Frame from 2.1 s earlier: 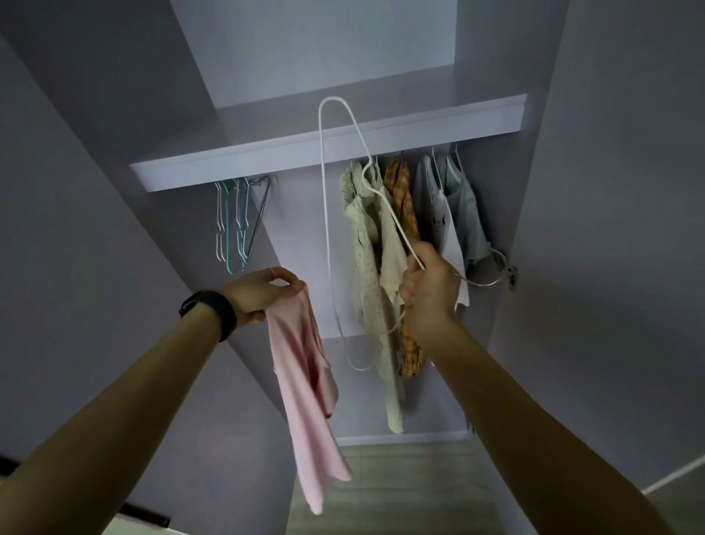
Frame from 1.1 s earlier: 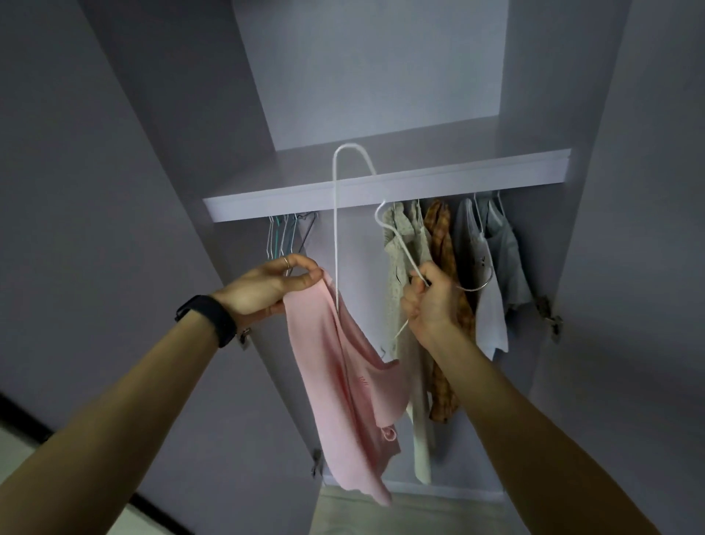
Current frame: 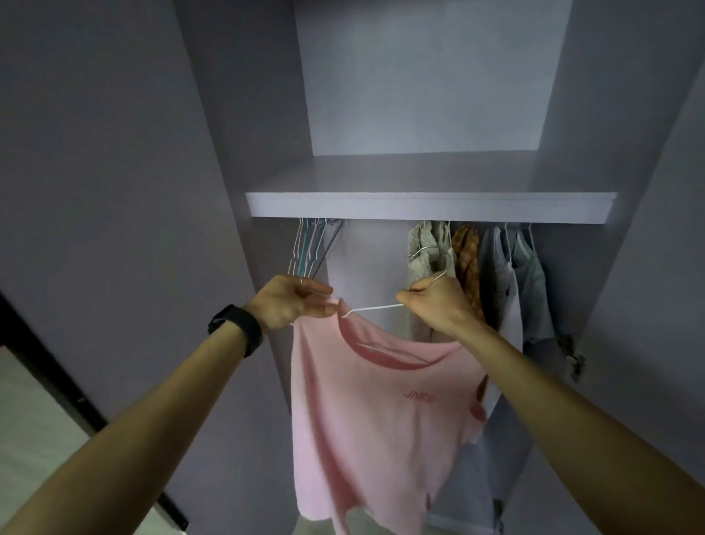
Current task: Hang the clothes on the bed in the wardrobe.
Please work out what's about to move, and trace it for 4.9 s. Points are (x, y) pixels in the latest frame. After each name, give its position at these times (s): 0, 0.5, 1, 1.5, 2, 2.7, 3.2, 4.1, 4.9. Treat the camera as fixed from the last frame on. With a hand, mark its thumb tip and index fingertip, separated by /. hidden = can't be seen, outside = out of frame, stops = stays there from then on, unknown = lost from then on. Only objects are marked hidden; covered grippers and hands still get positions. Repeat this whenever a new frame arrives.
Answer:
pink sleeveless top: (374, 419) (390, 424) (398, 438) (387, 450) (368, 430) (355, 424) (353, 431) (375, 346) (368, 314)
white wire hanger: (413, 322) (410, 332) (414, 333) (402, 335) (365, 319) (356, 328) (359, 330) (377, 272) (388, 258)
left hand: (333, 309)/(332, 295) (318, 331)/(323, 323) (338, 333)/(339, 332) (354, 342)/(354, 335) (356, 297)/(354, 302) (365, 295)/(363, 310) (360, 304)/(361, 299) (335, 227)/(329, 191) (336, 219)/(331, 194)
right hand: (403, 296)/(426, 306) (410, 306)/(428, 322) (405, 309)/(427, 321) (397, 303)/(405, 324) (444, 326)/(448, 346) (430, 346)/(427, 342) (409, 353)/(415, 359) (385, 293)/(383, 298) (392, 265)/(389, 269)

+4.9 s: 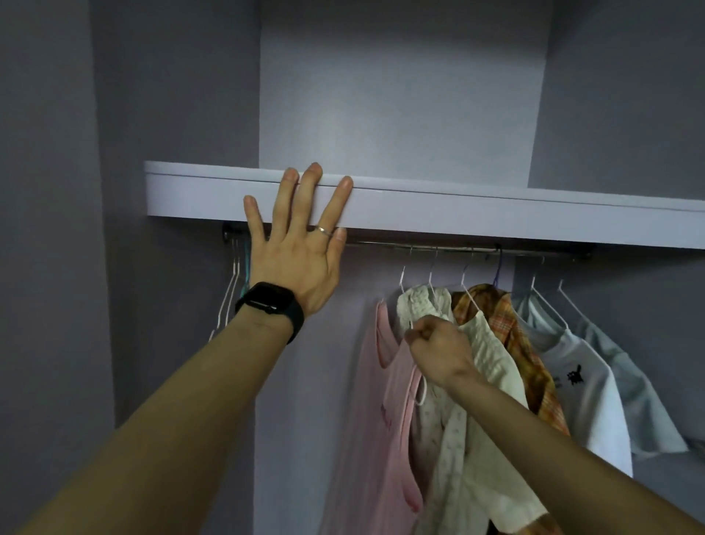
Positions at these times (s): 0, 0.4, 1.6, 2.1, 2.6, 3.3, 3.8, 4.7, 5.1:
pink sleeveless top: (377, 430) (369, 422) (489, 256) stops
white wire hanger: (403, 320) (393, 316) (447, 247) hidden hidden hidden hidden hidden hidden
left hand: (337, 229)/(336, 177) (337, 234)/(335, 181) outside unknown
right hand: (411, 332)/(407, 338) (396, 332)/(399, 335) unknown

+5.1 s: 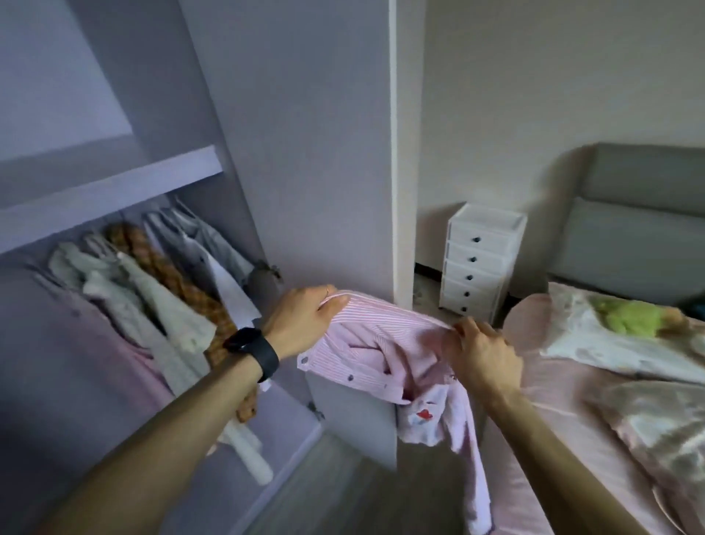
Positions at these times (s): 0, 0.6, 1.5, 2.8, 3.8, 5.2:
pink striped button-up shirt: (397, 364) (209, 400) (126, 346) (49, 448) outside outside
left hand: (340, 296)/(325, 312) (115, 338)/(123, 328) outside outside outside outside
right hand: (444, 331)/(455, 331) (256, 277)/(273, 281) (128, 247)/(144, 253) outside outside (37, 335)/(80, 349)

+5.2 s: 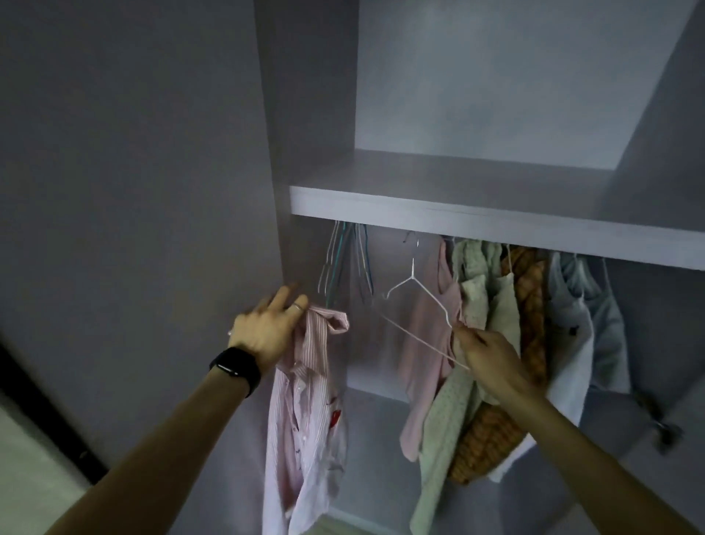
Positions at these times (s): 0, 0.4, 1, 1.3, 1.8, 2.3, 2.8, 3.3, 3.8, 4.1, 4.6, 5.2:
pink striped button-up shirt: (306, 419) (353, 505) outside outside (360, 511) (395, 498) (377, 494) (385, 501) outside (408, 514) (395, 449) (355, 426)
white wire hanger: (419, 309) (415, 357) (450, 449) (437, 491) (474, 424) (506, 428) (527, 496) (479, 477) (467, 447) (489, 430) (499, 318) (384, 315)
left hand: (288, 317)/(305, 298) (347, 390)/(366, 363) (360, 458)/(366, 448) (389, 434)/(387, 437) (302, 361)/(297, 358) (338, 336)/(347, 340) (394, 344)/(399, 353) (407, 336)/(411, 336) (429, 431)/(423, 423) (462, 398)/(463, 377) (456, 295)/(462, 276) (339, 294)/(354, 266)
right hand: (455, 324)/(469, 362) (488, 443)/(526, 496) (459, 426)/(470, 453) (402, 462)/(412, 471) (475, 424)/(474, 428) (509, 401)/(504, 405) (548, 468)/(533, 465) (481, 432)/(467, 437) (467, 412)/(454, 421) (500, 382)/(493, 390) (467, 435)/(474, 429) (537, 297)/(527, 301)

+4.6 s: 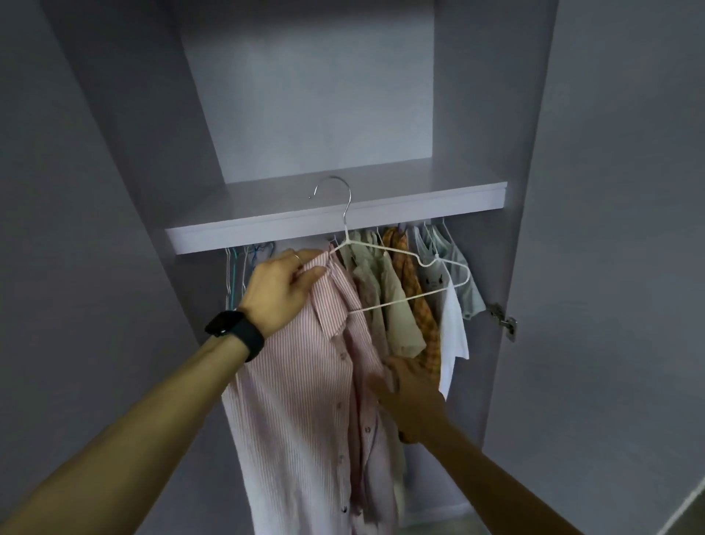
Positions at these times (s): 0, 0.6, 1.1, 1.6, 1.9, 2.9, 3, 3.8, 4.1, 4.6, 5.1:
pink striped button-up shirt: (311, 397) (278, 399) (320, 394) (318, 371) (320, 376) (310, 422) (309, 423) (332, 415) (332, 425) (323, 423) (315, 431)
white wire hanger: (352, 274) (272, 303) (309, 304) (316, 275) (322, 290) (276, 318) (274, 319) (286, 322) (284, 322) (317, 321) (304, 325)
left hand: (318, 267)/(320, 253) (229, 298)/(235, 272) (267, 315)/(278, 280) (278, 271)/(283, 254) (277, 287)/(278, 270) (269, 271)/(274, 270) (268, 271)/(273, 271) (277, 273)/(274, 276) (276, 276)/(274, 276) (320, 290)/(319, 294) (308, 297)/(299, 295)
right hand: (368, 372)/(375, 368) (378, 253)/(376, 260) (391, 229)/(385, 235) (388, 270)/(396, 249) (358, 267)/(368, 283) (371, 331)/(391, 354) (378, 341)/(395, 366) (432, 289)/(425, 296) (392, 314)/(395, 323) (378, 311)/(379, 305) (343, 335)/(367, 348)

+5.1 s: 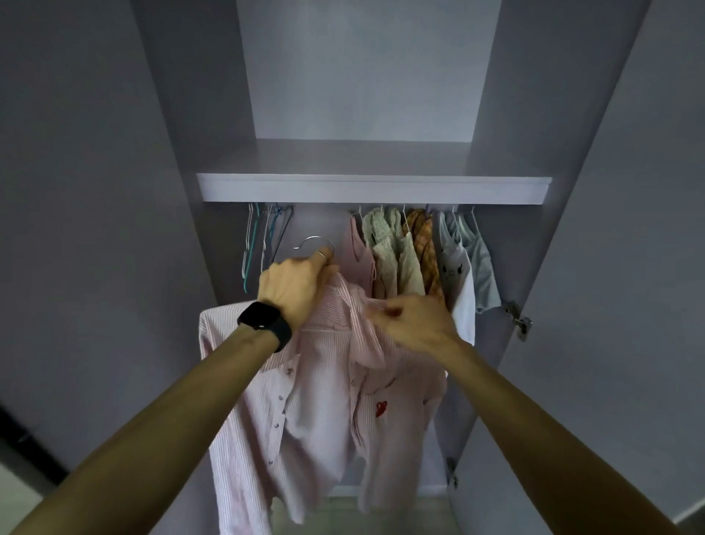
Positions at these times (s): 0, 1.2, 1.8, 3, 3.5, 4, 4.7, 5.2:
pink striped button-up shirt: (325, 392) (336, 371) (330, 317) (325, 287) (324, 297) (312, 268) hidden hidden
white wire hanger: (328, 289) (344, 281) (330, 248) (334, 219) (325, 217) (311, 204) hidden hidden
left hand: (336, 262)/(327, 259) (306, 271)/(305, 241) (272, 201)/(260, 167) (276, 192)/(267, 164) (278, 199)/(265, 170) (342, 314)/(343, 287) outside outside
right hand: (366, 305)/(386, 322) (347, 297)/(356, 311) (328, 264)/(325, 273) (324, 225)/(336, 229) (323, 263)/(333, 252) (375, 305)/(376, 297) outside unknown

